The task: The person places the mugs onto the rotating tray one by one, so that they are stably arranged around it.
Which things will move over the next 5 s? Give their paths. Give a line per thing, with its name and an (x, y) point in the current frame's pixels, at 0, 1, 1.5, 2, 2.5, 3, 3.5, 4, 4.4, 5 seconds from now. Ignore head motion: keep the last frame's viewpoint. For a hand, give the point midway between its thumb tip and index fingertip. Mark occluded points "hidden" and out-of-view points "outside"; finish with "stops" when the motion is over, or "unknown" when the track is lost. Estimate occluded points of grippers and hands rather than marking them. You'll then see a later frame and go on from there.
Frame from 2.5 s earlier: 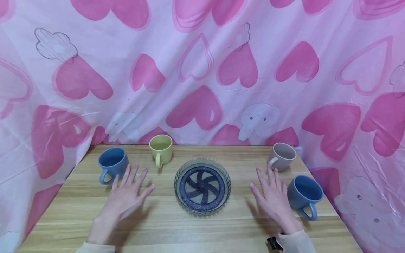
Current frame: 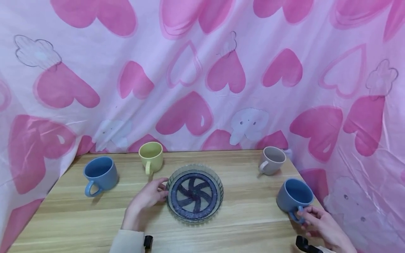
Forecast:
dark blue mug: (295, 196) (294, 193) (286, 177) (256, 165) (229, 163) (206, 167) (193, 168) (189, 167) stops
right hand: (302, 216) (306, 209) (298, 195) (271, 180) (245, 177) (221, 177) (208, 173) (204, 169) (205, 165) (216, 160)

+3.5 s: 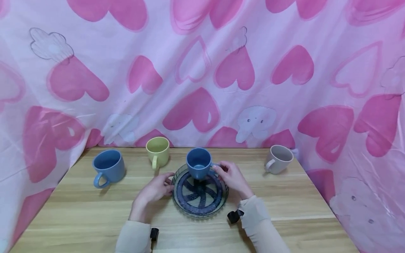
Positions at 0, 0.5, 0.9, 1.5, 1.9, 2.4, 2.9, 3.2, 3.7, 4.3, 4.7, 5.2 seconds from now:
gray mug: (279, 159) (279, 159) (279, 159) (279, 159) (279, 159) (279, 159) (281, 158) (281, 159) (281, 159) (283, 160) (280, 158) (272, 151)
right hand: (214, 170) (210, 165) (211, 162) (222, 157) (250, 155) (278, 165) (272, 167) (268, 166) (270, 167) (282, 170) (282, 170) (279, 165)

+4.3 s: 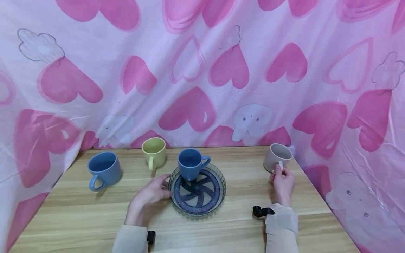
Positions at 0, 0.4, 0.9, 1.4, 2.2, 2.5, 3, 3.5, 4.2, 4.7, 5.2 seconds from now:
gray mug: (278, 157) (275, 155) (266, 149) (253, 148) (229, 153) (223, 156) (216, 161) (213, 163) (210, 166) stops
right hand: (278, 168) (278, 167) (275, 163) (266, 161) (244, 166) (237, 168) (231, 172) (229, 174) stops

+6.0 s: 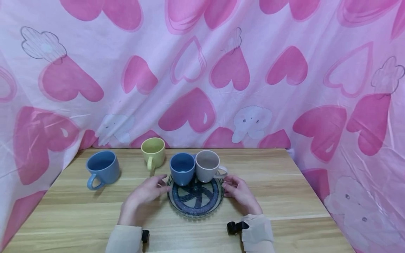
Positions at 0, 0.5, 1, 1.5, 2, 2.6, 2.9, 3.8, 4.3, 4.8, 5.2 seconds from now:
yellow-green mug: (154, 153) (154, 153) (153, 152) (153, 152) (151, 152) (146, 151) (144, 146) (165, 145) (190, 156) (206, 175) (213, 184)
left hand: (168, 183) (155, 167) (150, 168) (151, 169) (147, 164) (141, 160) (140, 156) (161, 158) (184, 174) (198, 194) (206, 204)

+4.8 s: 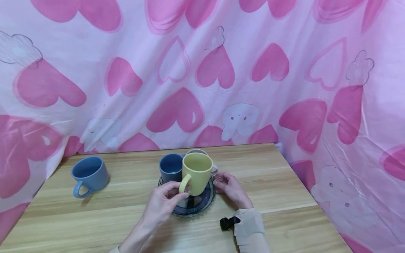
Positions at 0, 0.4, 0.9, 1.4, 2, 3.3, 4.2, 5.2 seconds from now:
yellow-green mug: (197, 174) (204, 182) stops
left hand: (189, 193) (197, 203) (200, 207) (196, 213) (192, 208) (82, 194) (79, 190) (79, 190)

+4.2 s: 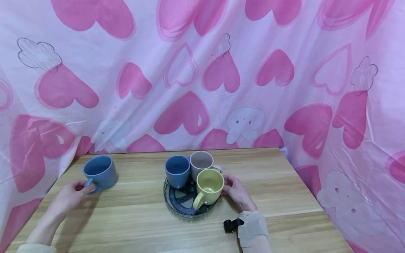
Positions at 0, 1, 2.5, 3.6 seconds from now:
large light blue mug: (101, 173) (100, 173) (136, 173) (172, 187)
left hand: (89, 187) (89, 187) (117, 183) (153, 191)

